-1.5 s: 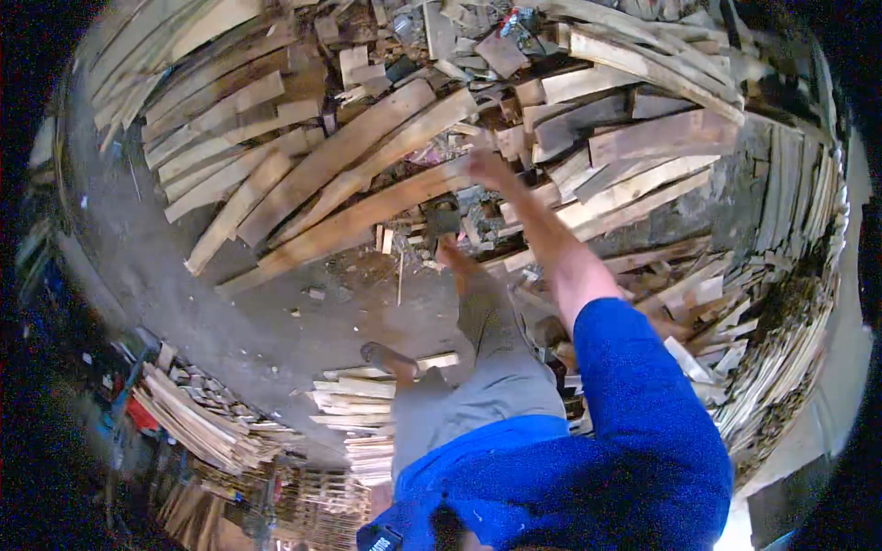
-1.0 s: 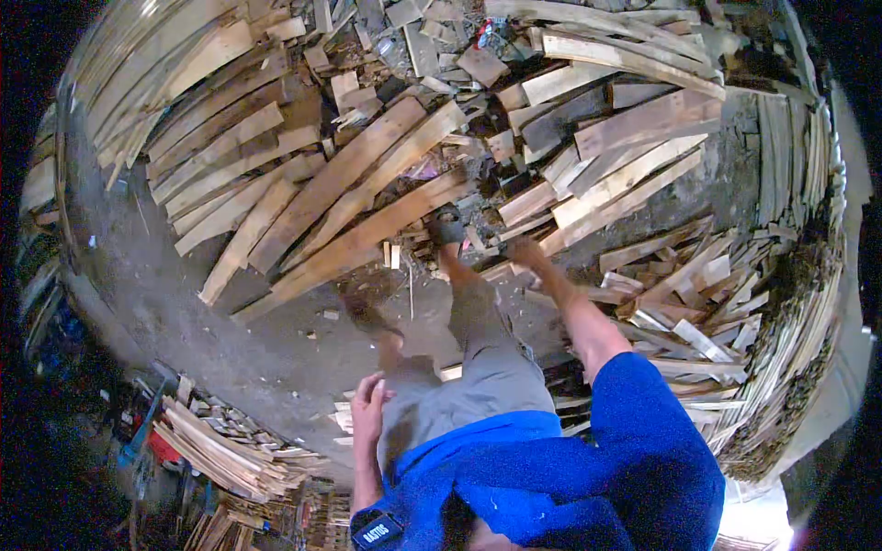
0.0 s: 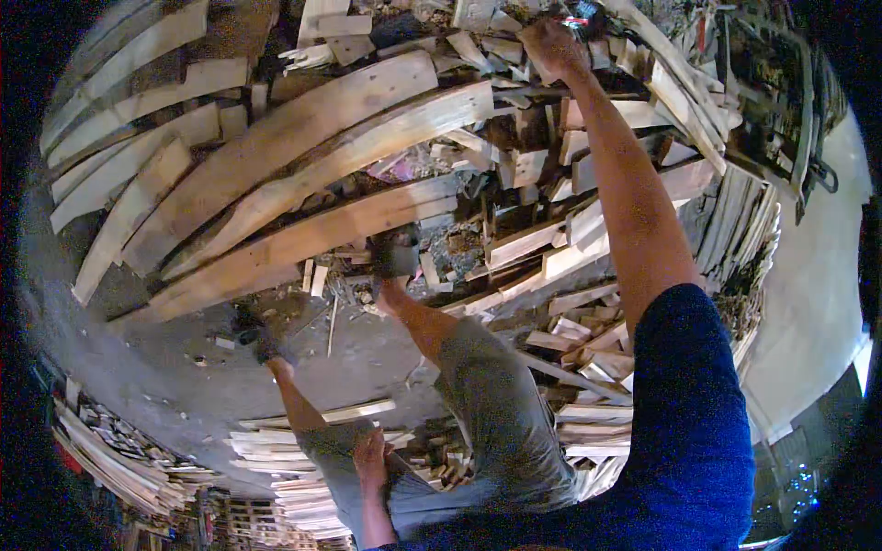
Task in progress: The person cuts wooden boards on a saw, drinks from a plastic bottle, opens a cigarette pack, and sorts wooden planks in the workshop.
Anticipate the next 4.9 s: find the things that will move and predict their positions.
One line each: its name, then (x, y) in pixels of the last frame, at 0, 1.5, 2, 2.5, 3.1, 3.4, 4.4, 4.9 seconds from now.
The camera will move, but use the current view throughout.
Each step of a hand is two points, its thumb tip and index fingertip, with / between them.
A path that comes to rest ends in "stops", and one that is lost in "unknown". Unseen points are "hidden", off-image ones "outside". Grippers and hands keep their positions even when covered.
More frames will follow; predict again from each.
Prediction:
wide brown plank: (269, 143) (269, 143) (269, 143) (269, 143) (269, 143) (269, 143) (269, 143) (258, 194)
left hand: (384, 439)/(382, 431) (383, 441)/(377, 431) (340, 436)/(333, 421) (354, 401)/(351, 391) (348, 397)/(347, 388) (344, 399)/(344, 389) (327, 385)/(323, 375) (300, 389)/(299, 378)
right hand: (532, 33)/(538, 21) (543, 53)/(559, 46) (491, 54)/(509, 46) (520, 24)/(544, 16) (514, 31)/(544, 11) (513, 42)/(533, 36) (253, 162)/(262, 130) (234, 202)/(244, 178)

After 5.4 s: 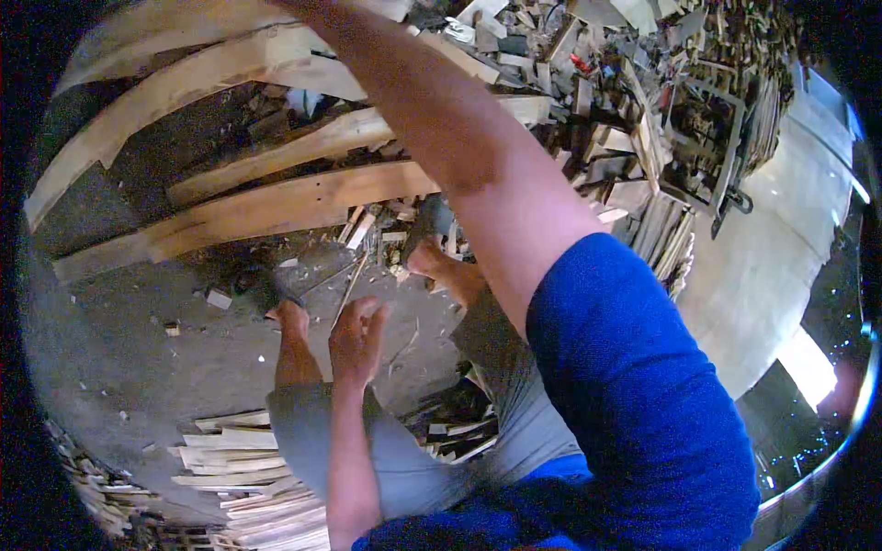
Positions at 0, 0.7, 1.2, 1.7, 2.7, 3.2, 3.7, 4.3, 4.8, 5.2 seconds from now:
pale plank with rough tapered edge: (338, 136) (304, 154) (145, 158) hidden hidden hidden hidden hidden hidden hidden
light tan plank: (154, 99) (154, 99) (154, 99) (130, 122) (195, 86) hidden hidden hidden hidden hidden
long orange-brown plank: (289, 204) (289, 204) (289, 204) (289, 204) (289, 204) (298, 195) (280, 204) (216, 220) (195, 239) (201, 239)
left hand: (383, 314)/(373, 304) (377, 311)/(364, 298) (369, 310)/(359, 299) (337, 329)/(326, 309) (362, 316)/(349, 306) (374, 320)/(362, 312) (378, 325)/(364, 317) (349, 337)/(340, 324) (352, 338)/(341, 327) (366, 343)/(360, 338)
right hand: outside (346, 141)/(347, 113) (238, 104)/(245, 93) (239, 101)/(234, 63) (322, 103)/(324, 92) (364, 175)/(372, 156) (399, 188)/(400, 176) (259, 236)/(275, 214) (278, 256)/(286, 240) (268, 281)/(282, 260)

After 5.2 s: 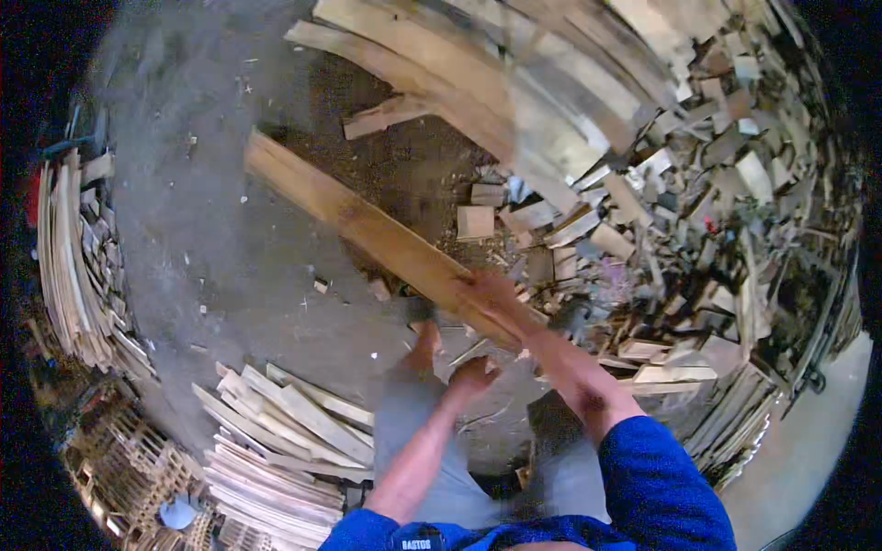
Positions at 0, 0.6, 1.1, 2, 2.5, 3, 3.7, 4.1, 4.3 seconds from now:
long orange-brown plank: (386, 240) (471, 92) (450, 65) stops
left hand: (503, 371)/(496, 368) (313, 378)/(307, 370) (383, 440)/(382, 430) (533, 490)/(533, 481) (443, 522)/(451, 514) (367, 540)/(379, 534) (403, 538)/(411, 532) (389, 542)/(395, 535) outside
right hand: (461, 292)/(474, 285) (596, 181)/(623, 166) (582, 342)/(557, 307) unknown

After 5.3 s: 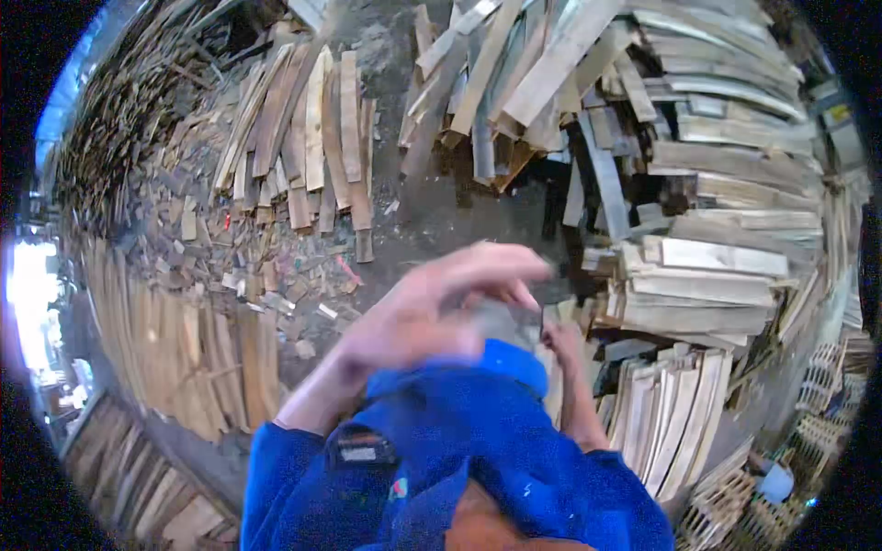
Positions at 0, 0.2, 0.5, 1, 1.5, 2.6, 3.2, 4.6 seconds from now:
left hand: (482, 323)/(518, 278) (420, 264)/(418, 255) (364, 258)/(364, 259) (322, 256)/(323, 264) (381, 333)/(387, 339) (312, 223)/(312, 227) (270, 151)/(271, 162) (316, 14)/(314, 22)
right hand: (546, 327)/(546, 334) (564, 305)/(563, 315) (571, 258)/(571, 270) (458, 171)/(463, 188) (429, 145)/(436, 156) (590, 7)/(595, 15) (466, 100)/(470, 108) outside

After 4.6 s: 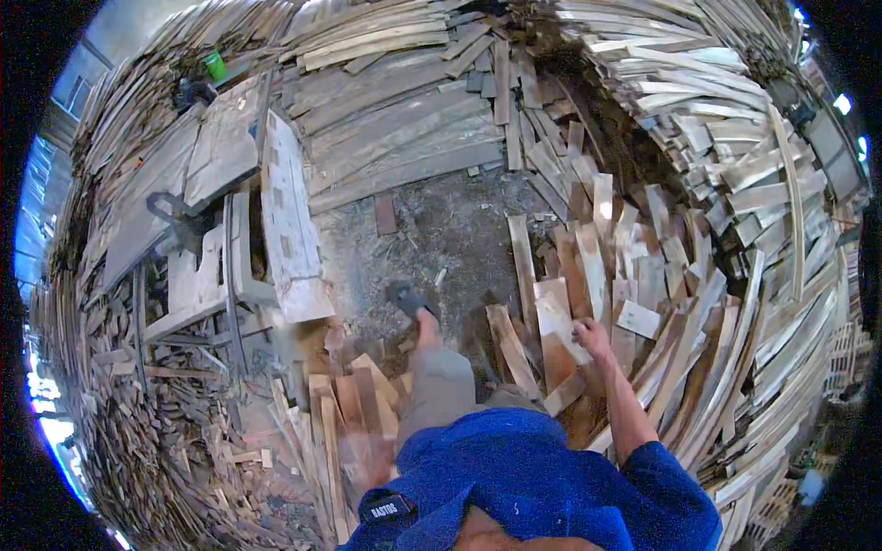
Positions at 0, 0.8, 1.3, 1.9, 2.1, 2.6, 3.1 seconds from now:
left hand: (395, 438)/(392, 438) (293, 194)/(296, 200) (300, 143)/(303, 146) (201, 97)/(198, 105) (184, 100)/(181, 111) (187, 117)/(186, 128) (192, 102)/(187, 113)
right hand: (574, 327)/(573, 329) (474, 196)/(476, 204) (434, 106)/(438, 110) (379, 52)/(385, 58) (368, 36)/(372, 42) (359, 26)/(365, 29) (313, 1)/(316, 3)

